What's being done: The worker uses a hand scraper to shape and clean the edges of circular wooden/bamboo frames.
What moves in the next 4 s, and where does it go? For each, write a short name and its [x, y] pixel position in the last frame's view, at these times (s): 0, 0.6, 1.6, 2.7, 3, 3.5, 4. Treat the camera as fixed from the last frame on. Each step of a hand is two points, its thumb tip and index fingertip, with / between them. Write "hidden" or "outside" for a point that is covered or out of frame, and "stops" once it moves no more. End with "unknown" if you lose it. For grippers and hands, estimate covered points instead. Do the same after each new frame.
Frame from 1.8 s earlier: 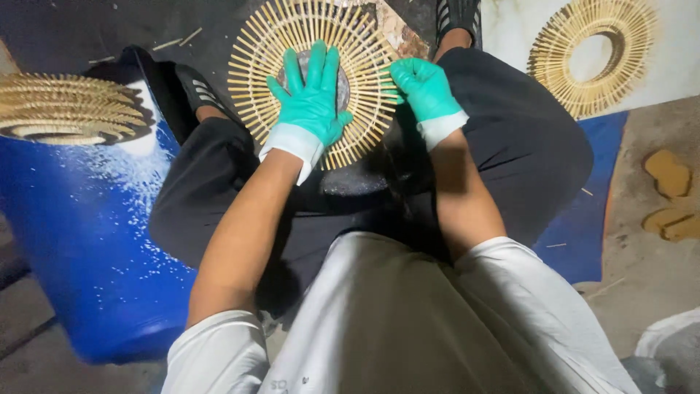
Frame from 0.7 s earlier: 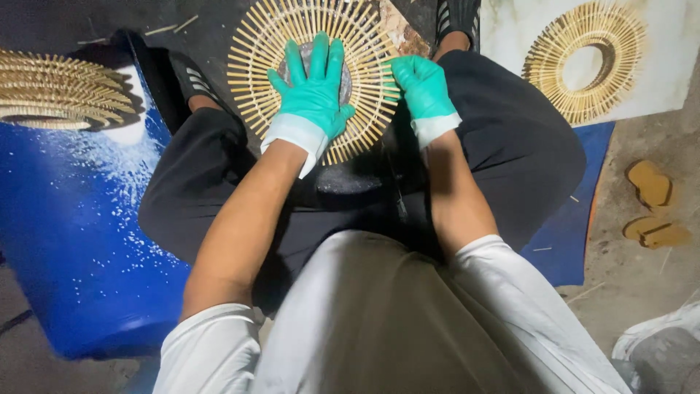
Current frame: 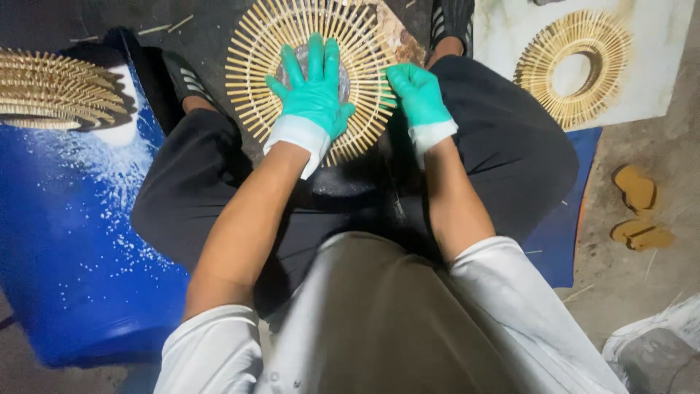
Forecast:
spoked bamboo ring frame: [311, 76] [313, 72] [316, 76] [312, 60] [309, 58] [310, 63] [310, 57]
long dark metal scraper rod: [396, 197] [396, 197] [396, 197] [419, 181] [417, 177] [413, 169] [413, 172]
left hand: [353, 108]/[333, 40] [354, 102]/[331, 37] [354, 111]/[342, 37] [350, 96]/[337, 24] [352, 95]/[336, 23] [351, 96]/[340, 23] [348, 90]/[345, 28]
right hand: [391, 71]/[387, 76] [393, 66]/[391, 71] [388, 120]/[392, 118] [419, 141]/[407, 123] [424, 134]/[412, 124] [421, 125]/[413, 108] [420, 124]/[414, 106]

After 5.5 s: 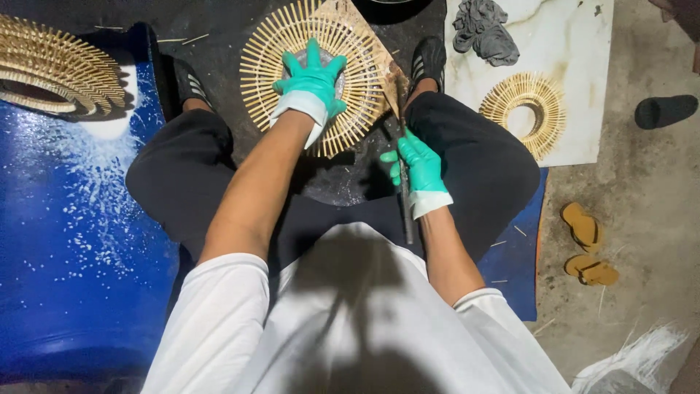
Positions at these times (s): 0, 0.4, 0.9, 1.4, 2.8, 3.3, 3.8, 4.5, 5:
spoked bamboo ring frame: [314, 78] [313, 79] [316, 79] [315, 74] [317, 75] [317, 74] [314, 73] [313, 70] [313, 60]
long dark metal scraper rod: [404, 170] [404, 168] [403, 162] [404, 163] [405, 160] [406, 158] [405, 160] [401, 157] [388, 156]
left hand: [340, 112]/[346, 61] [337, 115]/[347, 67] [336, 117]/[340, 50] [342, 109]/[346, 54] [335, 117]/[340, 44] [333, 114]/[348, 50] [336, 113]/[343, 46] [330, 111]/[342, 42] [334, 101]/[328, 25]
right hand: [397, 144]/[394, 130] [399, 142]/[395, 128] [399, 141]/[394, 129] [402, 140]/[397, 127] [401, 136]/[398, 125] [401, 135]/[399, 123] [401, 137]/[400, 125] [400, 133]/[397, 121] [391, 127]/[388, 116]

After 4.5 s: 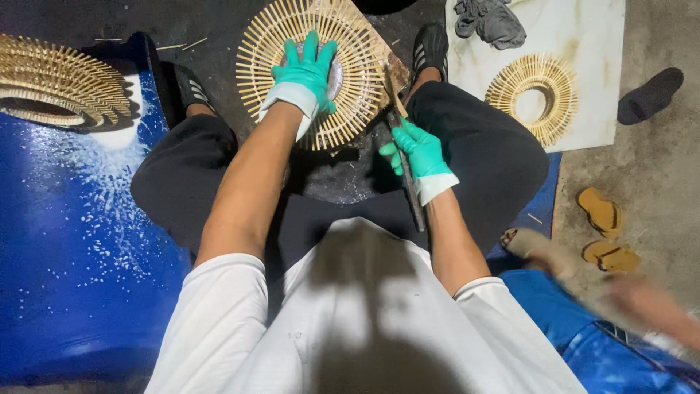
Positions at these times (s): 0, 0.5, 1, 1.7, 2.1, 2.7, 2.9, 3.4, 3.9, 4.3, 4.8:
spoked bamboo ring frame: [311, 73] [309, 63] [310, 72] [309, 65] [308, 67] [309, 69] [310, 63] [309, 63] [314, 64] [319, 70] [323, 48]
long dark metal scraper rod: [404, 152] [390, 153] [397, 161] [389, 156] [392, 154] [391, 150] [388, 153] [397, 156] [402, 148] [415, 145] [409, 146]
left hand: [330, 112]/[337, 43] [333, 102]/[321, 28] [327, 89]/[305, 46] [331, 84]/[287, 43] [323, 87]/[286, 48] [325, 96]/[291, 45] [327, 90]/[290, 40] [327, 84]/[296, 38] [324, 94]/[310, 38] [263, 98]/[257, 90] [253, 91]/[250, 77]
right hand: [401, 129]/[398, 116] [391, 123]/[388, 113] [391, 122]/[385, 115] [384, 124]/[380, 121] [389, 126]/[384, 119] [389, 126]/[384, 121] [388, 127]/[383, 120] [392, 125]/[390, 114] [397, 119]/[391, 112] [416, 117]/[408, 111] [408, 118]/[400, 113]

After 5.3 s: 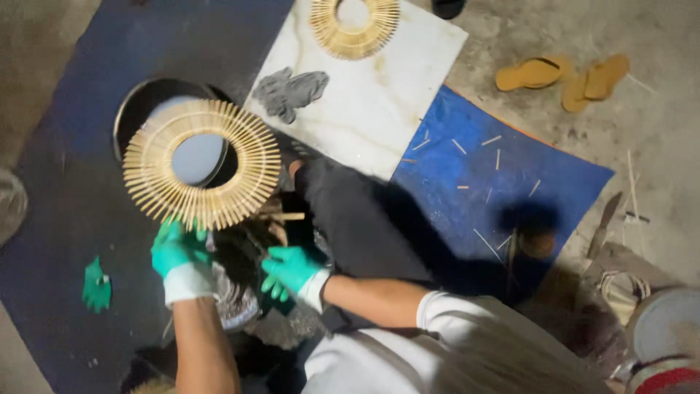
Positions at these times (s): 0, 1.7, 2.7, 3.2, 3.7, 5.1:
spoked bamboo ring frame: [201, 162] [371, 93] stops
long dark metal scraper rod: [279, 271] [292, 262] [296, 244] [295, 232] [301, 241] [285, 293]
spoked bamboo ring frame: hidden hidden hidden hidden [210, 273] [168, 243]
left hand: [181, 225]/[176, 213] [119, 202]/[104, 224] unknown
right hand: [265, 263]/[266, 250] [261, 233]/[264, 239] [277, 226]/[271, 226] [273, 229]/[266, 231] [279, 230]/[271, 231] [252, 289]/[234, 276]

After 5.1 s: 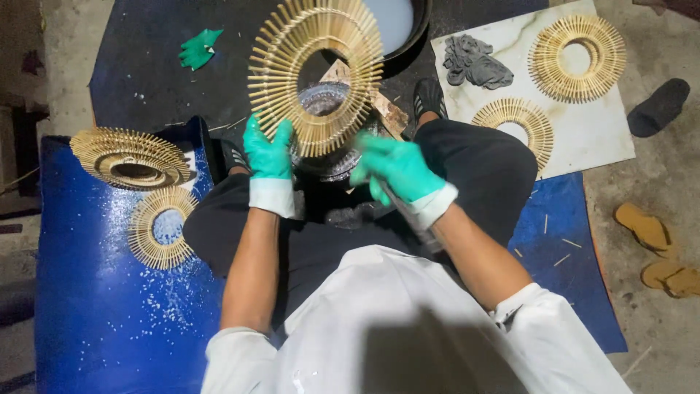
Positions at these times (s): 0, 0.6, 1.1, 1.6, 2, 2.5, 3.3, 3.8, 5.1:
long dark metal scraper rod: [383, 186] [389, 189] [371, 176] [374, 160] [374, 184] [374, 185] [379, 173] [393, 196] [384, 185]
spoked bamboo ring frame: [317, 74] [323, 86] [320, 80] [309, 82] [323, 84] [312, 82] [323, 89] [333, 92] [310, 78]
left hand: [289, 125]/[274, 110] [284, 129]/[270, 113] [293, 133]/[277, 112] [278, 128]/[260, 113] [285, 126]/[269, 109] [282, 127]/[262, 113] [293, 131]/[276, 115] [295, 130]/[283, 119] [277, 123]/[261, 111]
right hand: [369, 156]/[357, 137] [365, 164]/[350, 149] [359, 160]/[343, 146] [364, 156]/[350, 143] [361, 165]/[346, 150] [361, 160]/[347, 144] [370, 154]/[354, 138] [368, 164]/[357, 151] [367, 158]/[352, 144]

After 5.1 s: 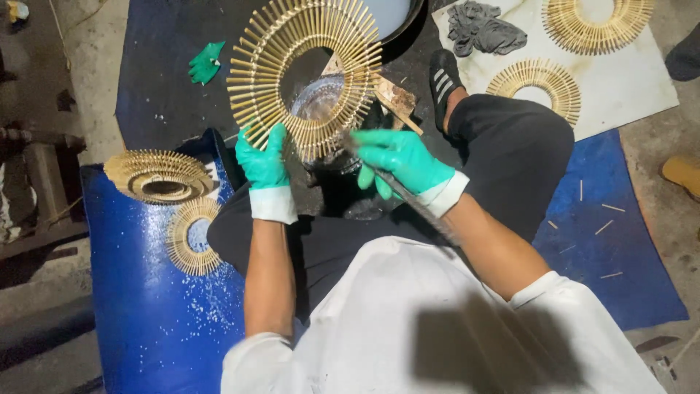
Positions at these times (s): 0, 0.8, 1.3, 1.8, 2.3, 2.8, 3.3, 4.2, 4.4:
long dark metal scraper rod: [388, 178] [383, 176] [381, 170] [387, 187] [389, 187] [375, 170] [371, 163] [391, 185] [382, 181]
spoked bamboo ring frame: [306, 77] [311, 80] [328, 78] [306, 83] [309, 81] [316, 82] [299, 79] [304, 87] [307, 88]
left hand: [280, 127]/[264, 118] [287, 127]/[272, 117] [299, 129]/[276, 108] [280, 133]/[264, 121] [281, 131]/[264, 120] [291, 135]/[275, 119] [276, 132]/[257, 128] [276, 137]/[259, 125] [278, 135]/[262, 122]
right hand: [366, 153]/[352, 140] [362, 144]/[351, 132] [365, 152]/[351, 140] [364, 166]/[347, 151] [365, 160]/[350, 147] [360, 150]/[343, 140] [362, 145]/[351, 129] [364, 158]/[350, 146] [364, 168]/[349, 155]

